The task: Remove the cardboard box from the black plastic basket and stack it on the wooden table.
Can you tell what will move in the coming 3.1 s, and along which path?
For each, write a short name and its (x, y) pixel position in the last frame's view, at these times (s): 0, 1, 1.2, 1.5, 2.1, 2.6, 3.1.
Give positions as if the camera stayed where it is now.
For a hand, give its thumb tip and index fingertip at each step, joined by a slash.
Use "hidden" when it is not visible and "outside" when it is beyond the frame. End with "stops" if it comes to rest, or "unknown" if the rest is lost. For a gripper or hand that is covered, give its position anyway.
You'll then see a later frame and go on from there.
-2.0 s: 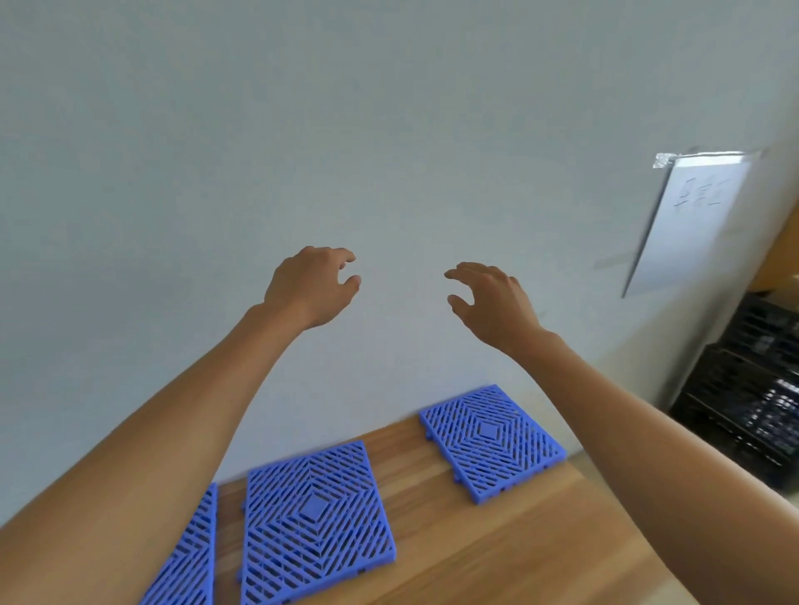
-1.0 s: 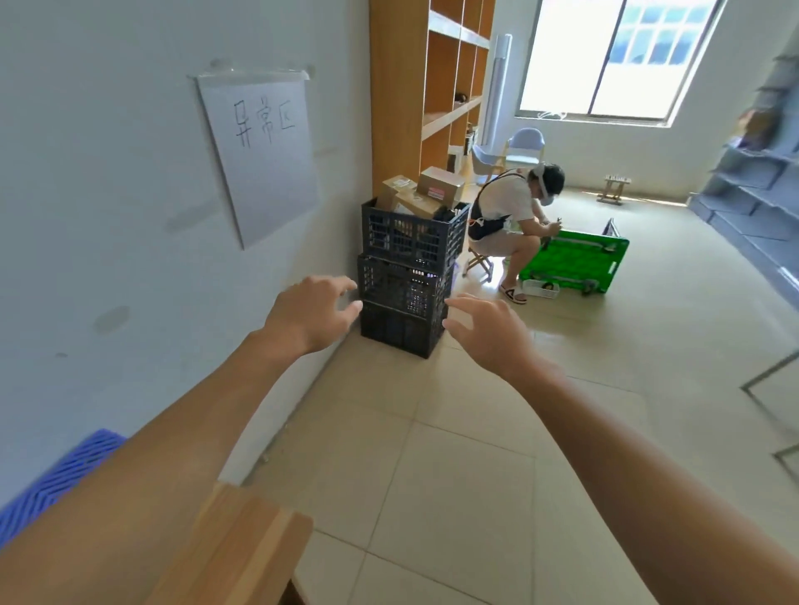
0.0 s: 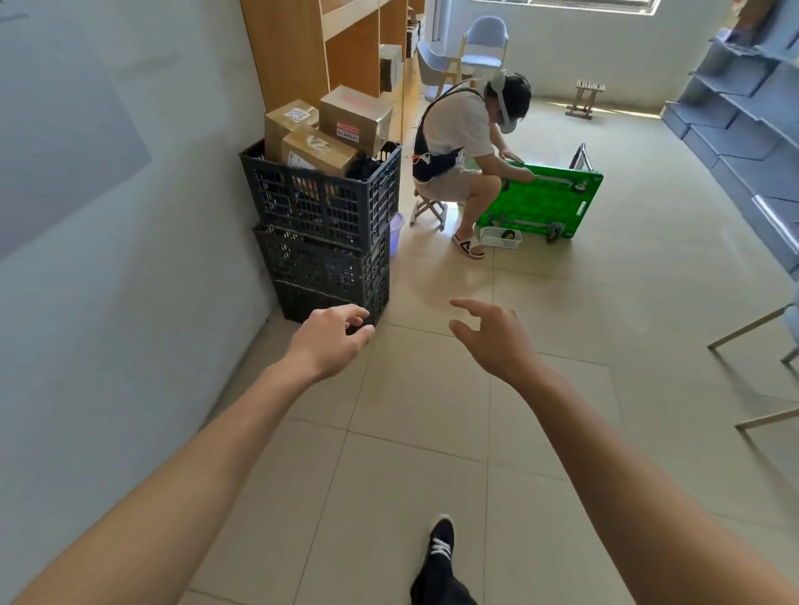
left hand: (371, 327)/(369, 315) (301, 194)/(298, 192) (290, 179)/(288, 178) (287, 161)/(283, 157) (292, 107)/(292, 108) (313, 94)/(313, 94) (322, 102)/(318, 102)
right hand: (452, 322)/(452, 301) (371, 188)/(370, 184) (365, 177)/(367, 175) (358, 160)/(366, 155) (347, 106)/(347, 104) (346, 88)/(346, 88) (358, 95)/(355, 95)

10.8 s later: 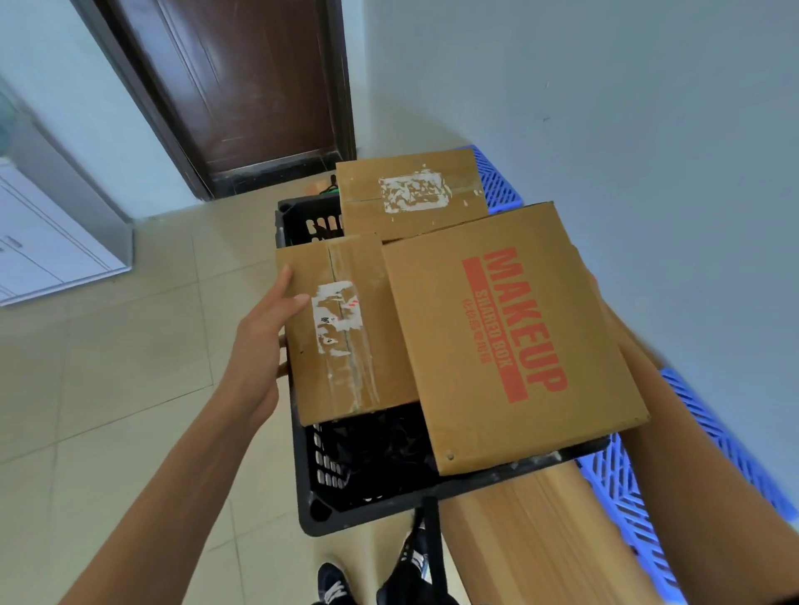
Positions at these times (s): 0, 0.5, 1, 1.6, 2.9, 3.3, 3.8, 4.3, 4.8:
black plastic basket: (418, 374) (430, 363) (405, 345) stops
large MAKEUP cardboard box with red sticker: (512, 337) (528, 307) (534, 306) (530, 314) (513, 259) (397, 245) (213, 258) (91, 163) (42, 77)
small MAKEUP cardboard box with torn label: (343, 327) (372, 307) (371, 319) stops
left hand: (300, 293)/(288, 264) (351, 277)/(318, 246) (356, 285)/(332, 249) (406, 275)/(413, 224) (479, 166)/(520, 137) (368, 128)/(435, 97) (139, 122)/(246, 109) (23, 75)/(83, 42) (37, 107)/(43, 56)

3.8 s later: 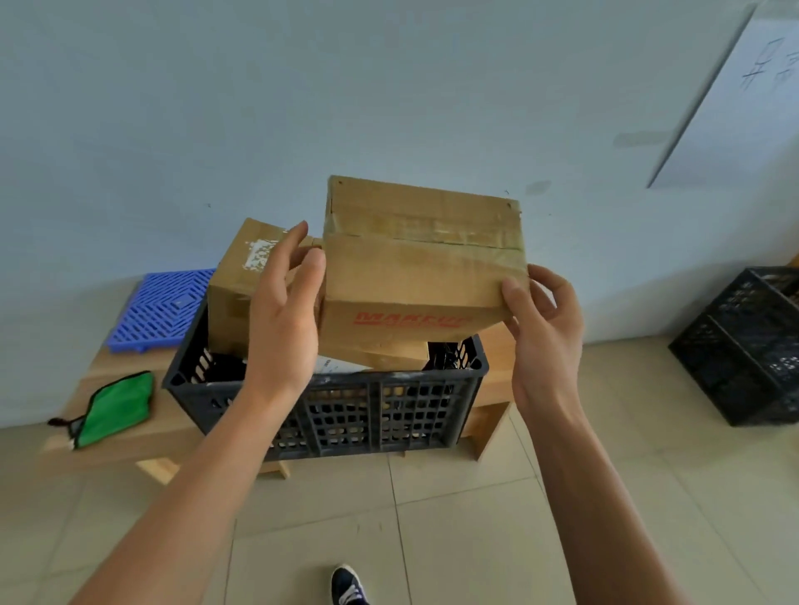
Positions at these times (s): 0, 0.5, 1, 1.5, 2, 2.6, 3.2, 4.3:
large MAKEUP cardboard box with red sticker: (422, 259) (300, 316) (93, 368) outside outside outside outside outside
left hand: (317, 249)/(306, 220) (169, 327)/(144, 281) outside outside outside outside outside outside
right hand: (508, 281)/(521, 267) (407, 354)/(421, 282) (197, 367)/(263, 308) (52, 455)/(106, 387) outside outside outside outside

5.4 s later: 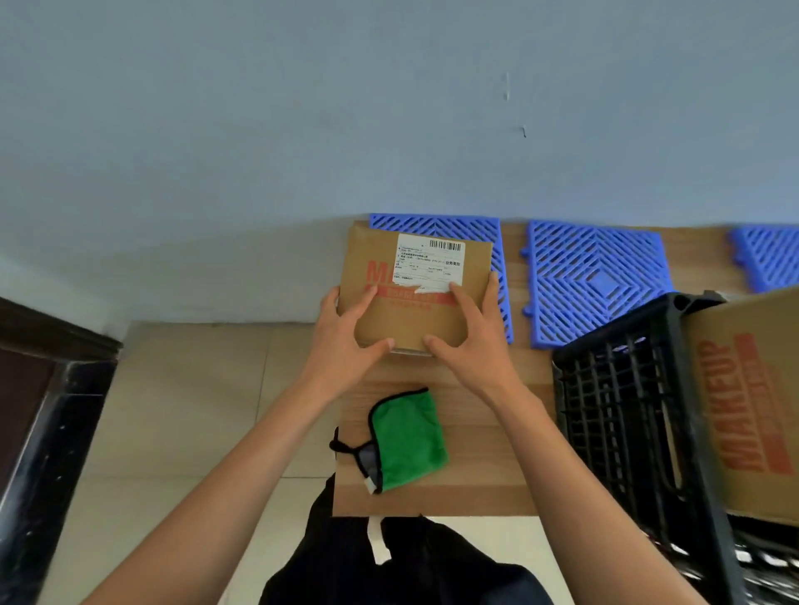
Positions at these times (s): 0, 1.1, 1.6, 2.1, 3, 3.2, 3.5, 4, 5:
large MAKEUP cardboard box with red sticker: (416, 288) (421, 224) (422, 218) (424, 226) stops
left hand: (394, 341)/(370, 283) (392, 251)/(385, 217) (392, 245)/(385, 216) (432, 234)/(435, 215) outside outside outside outside outside
right hand: (423, 338)/(454, 283) (432, 255)/(441, 228) (438, 251)/(448, 234) (488, 263)/(496, 246) outside outside outside outside outside

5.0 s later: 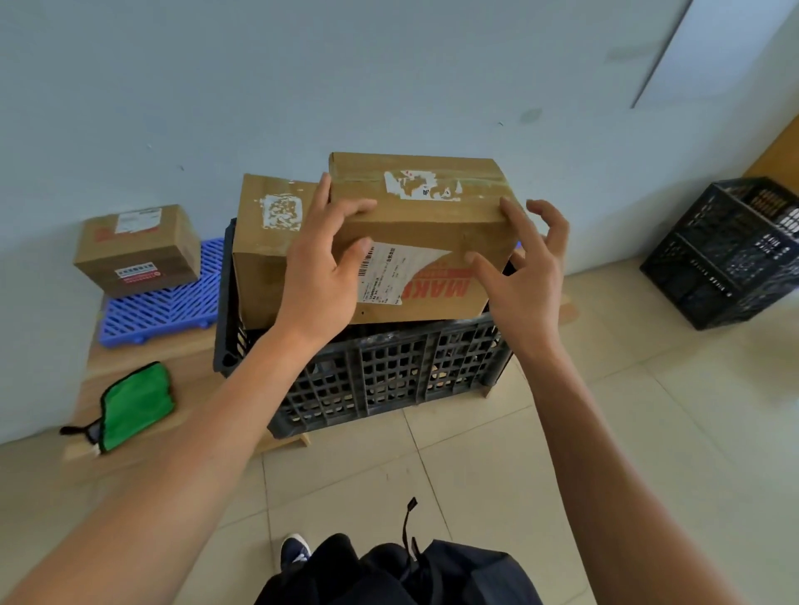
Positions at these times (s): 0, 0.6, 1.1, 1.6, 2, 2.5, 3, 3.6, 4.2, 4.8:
small MAKEUP cardboard box with torn label: (422, 234) (432, 211) (439, 179) (354, 162) (187, 138) outside outside (68, 301) (89, 306) (104, 305)
left hand: (367, 240)/(380, 207) (376, 203)/(368, 149) (389, 228)/(331, 148) (327, 219)/(302, 157) (184, 220)/(130, 132) outside outside (48, 332)/(36, 303) (67, 345)/(65, 315) (59, 338)/(67, 317)
right hand: (469, 254)/(502, 203) (472, 250)/(502, 197) (493, 221)/(525, 200) (410, 227)/(459, 175) (251, 233)/(278, 159) outside (30, 324)/(45, 280) (108, 307)/(118, 283) (130, 314)/(137, 291) (145, 301)/(163, 288)

